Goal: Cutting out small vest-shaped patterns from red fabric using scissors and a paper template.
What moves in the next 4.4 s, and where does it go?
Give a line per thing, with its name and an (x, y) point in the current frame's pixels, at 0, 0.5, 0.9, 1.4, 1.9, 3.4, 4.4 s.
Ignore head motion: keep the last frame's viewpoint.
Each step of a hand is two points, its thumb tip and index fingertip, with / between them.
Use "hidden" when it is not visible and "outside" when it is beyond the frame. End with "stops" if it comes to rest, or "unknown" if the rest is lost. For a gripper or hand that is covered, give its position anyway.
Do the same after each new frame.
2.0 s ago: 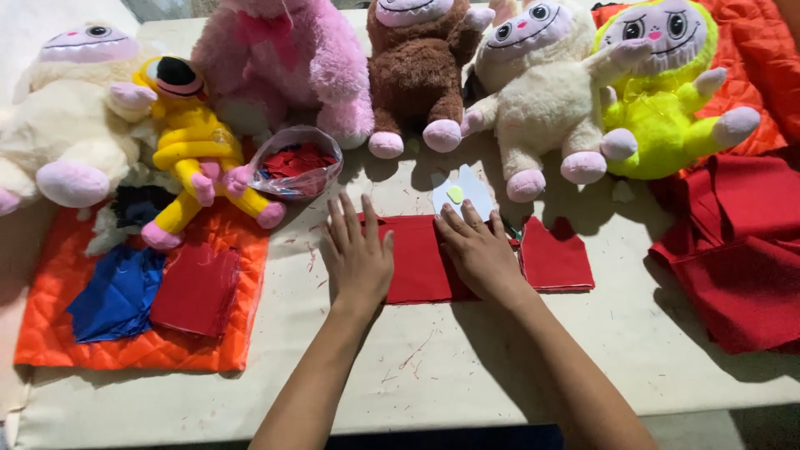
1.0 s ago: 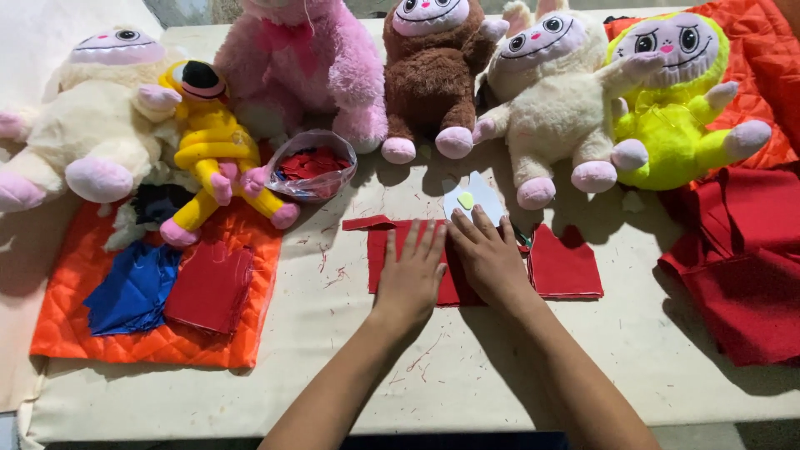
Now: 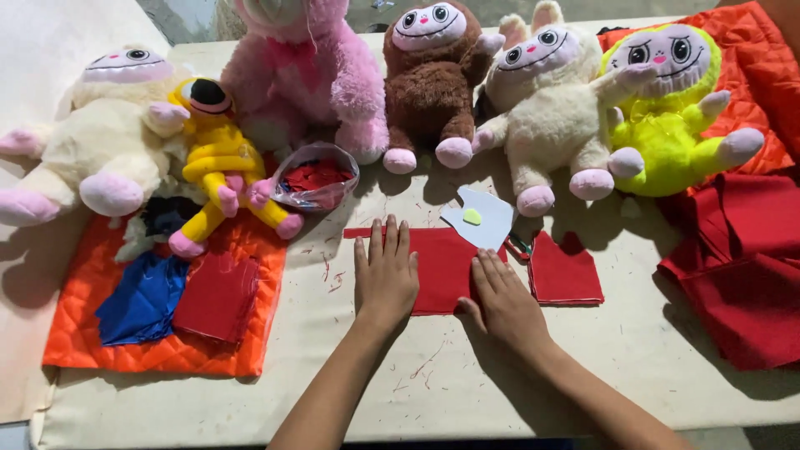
white paper vest template: (480, 219) (480, 219) (469, 220) (461, 241) (432, 250) (434, 268) (443, 264)
yellow tailor's chalk: (472, 216) (472, 224) (468, 219) (473, 219) (479, 223) (480, 214) (521, 196)
left hand: (414, 252)/(407, 225) (434, 238)/(417, 214) (432, 239)/(422, 219) (452, 253)/(442, 227) (425, 239)/(429, 215) (451, 298)/(452, 280) (461, 288)/(465, 266)
right hand: (458, 301)/(471, 261) (469, 232)/(464, 217) (474, 224)/(477, 219) (482, 221)/(484, 222) (484, 219)/(476, 219) (489, 216)/(476, 212) (531, 201)/(520, 198)

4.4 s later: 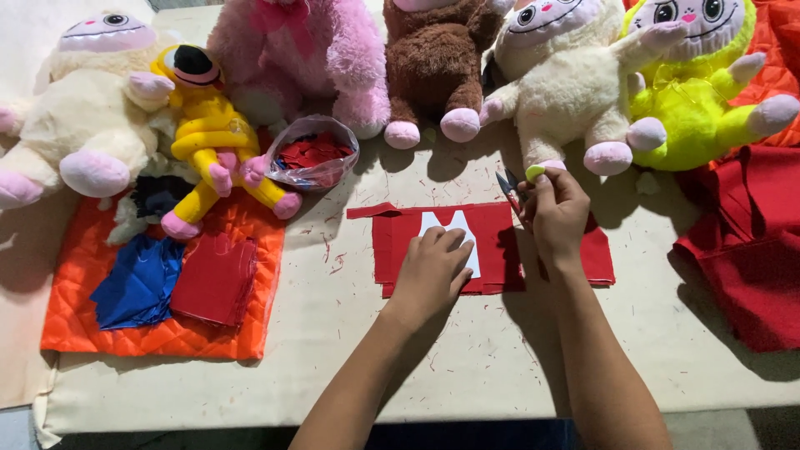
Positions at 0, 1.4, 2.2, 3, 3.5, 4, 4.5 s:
yellow tailor's chalk: (535, 172) (515, 179) (517, 179) (503, 187) (499, 191) (484, 230) (478, 230)
right hand: (543, 177)/(531, 174) (527, 183)/(520, 174) (528, 183)/(521, 174) (512, 191)/(502, 186) (503, 194)/(502, 188) (487, 229)/(483, 226) (478, 227)/(479, 228)

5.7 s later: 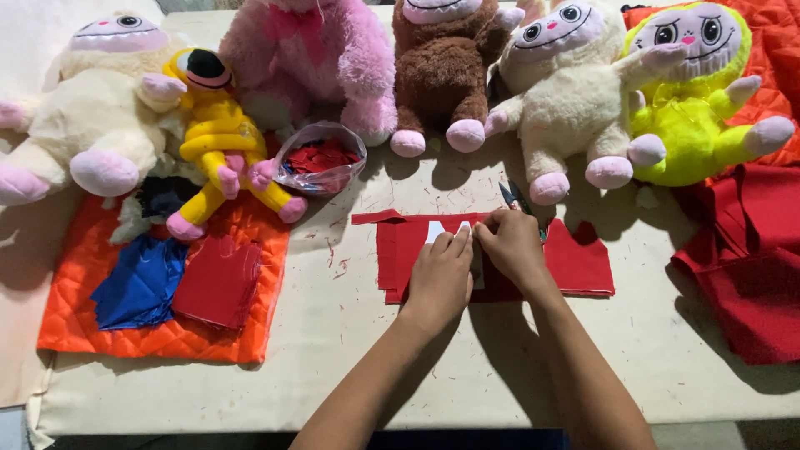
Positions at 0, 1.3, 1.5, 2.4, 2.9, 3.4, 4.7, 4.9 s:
yellow tailor's chalk: (478, 230) (486, 209) (473, 218) (471, 212) (470, 208) (464, 216) hidden hidden
left hand: (466, 273)/(469, 240) (472, 269)/(470, 240) (474, 269)/(468, 243) (463, 274)/(461, 267) (476, 268)/(470, 248) (469, 268)/(466, 260) (465, 275)/(459, 283) (462, 279)/(455, 285)
right hand: (477, 225)/(480, 230) (492, 204)/(490, 202) (475, 215)/(471, 210) (465, 215)/(461, 218) (474, 207)/(469, 204) (468, 216)/(462, 213) (459, 225)/(449, 238) (457, 228)/(447, 238)

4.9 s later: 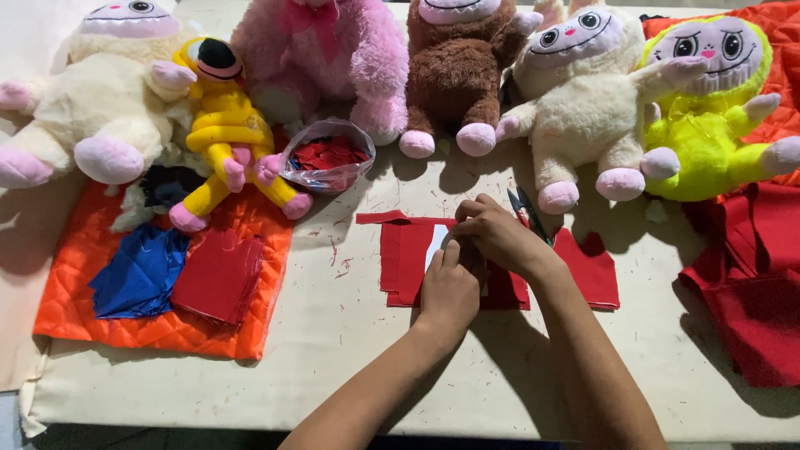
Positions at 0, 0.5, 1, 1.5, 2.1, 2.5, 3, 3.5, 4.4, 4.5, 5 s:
yellow tailor's chalk: hidden hidden (461, 215) (456, 222) (451, 230) (453, 229) (449, 225) hidden hidden hidden hidden
left hand: (466, 284)/(458, 290) (458, 288)/(449, 289) (459, 290)/(455, 289) (458, 290)/(448, 290) (455, 299)/(454, 273) (456, 305)/(448, 248) (462, 297)/(444, 244) (466, 289)/(450, 281) (485, 285)/(476, 259) (477, 287)/(470, 264) (462, 288)/(455, 269)
right hand: (463, 233)/(453, 243) (463, 236)/(462, 241) (459, 215)/(457, 213) (463, 236)/(465, 244) (453, 230)/(453, 231) (456, 232)/(455, 233) (453, 224)/(450, 227) (464, 220)/(465, 226) (464, 222)/(470, 241) (471, 216)/(478, 235) (480, 218)/(491, 238)

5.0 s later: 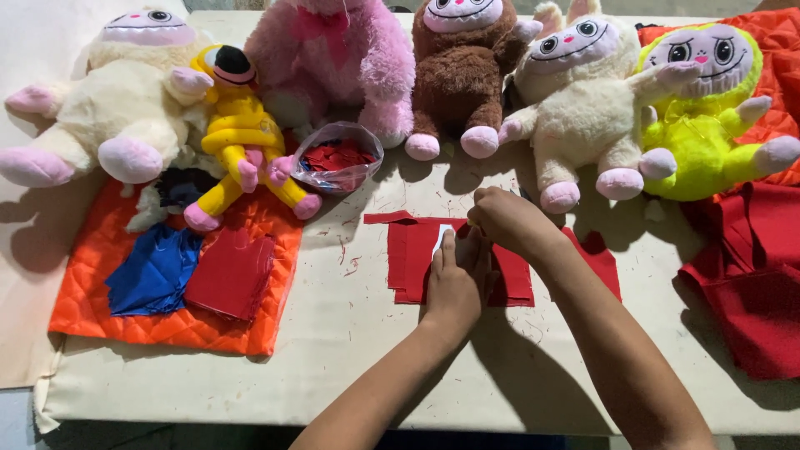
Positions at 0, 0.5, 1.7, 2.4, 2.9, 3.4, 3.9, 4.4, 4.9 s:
yellow tailor's chalk: hidden hidden (491, 289) (480, 288) (465, 289) (446, 288) (466, 286) (488, 283) (473, 291)
left hand: (467, 285)/(460, 267) (478, 277)/(477, 255) (467, 280)/(473, 252) (467, 279)/(472, 250) (468, 276)/(477, 247) (461, 271)/(480, 248) (447, 253)/(473, 252) (470, 282)/(477, 247) (468, 279)/(478, 247)
right hand: (484, 217)/(496, 236) (493, 213)/(489, 207) (505, 292)/(495, 286) (494, 299)/(486, 289) (479, 296)/(468, 286) (452, 294)/(444, 286) (438, 291)/(429, 287) (492, 286)/(488, 280) (484, 296)/(476, 291)

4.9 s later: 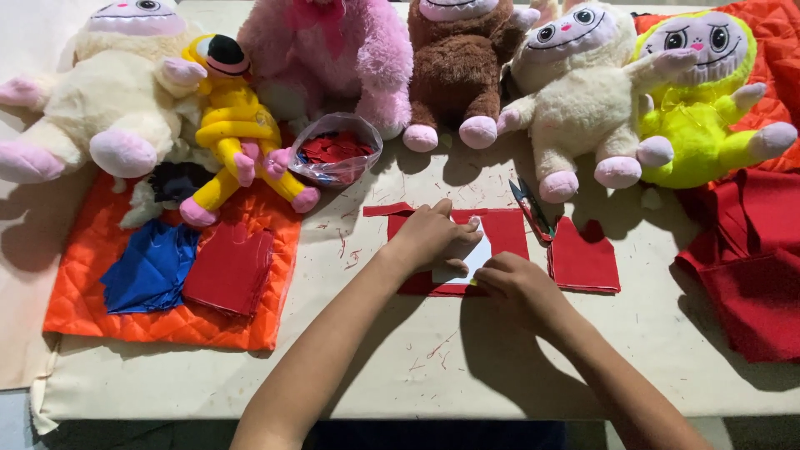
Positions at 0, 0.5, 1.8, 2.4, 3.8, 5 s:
yellow tailor's chalk: (474, 281) hidden (543, 220) (472, 229) hidden hidden
left hand: (468, 270)/(478, 238) (453, 248)/(476, 237) (464, 266)/(471, 257) (485, 279)/(477, 251) (474, 286)/(468, 293) (478, 293)/(468, 291)
right hand: (484, 286)/(477, 281) (441, 283)/(435, 281) (554, 222)/(553, 215) (477, 224)/(470, 225) (432, 270)/(431, 275) (431, 257)/(433, 259)

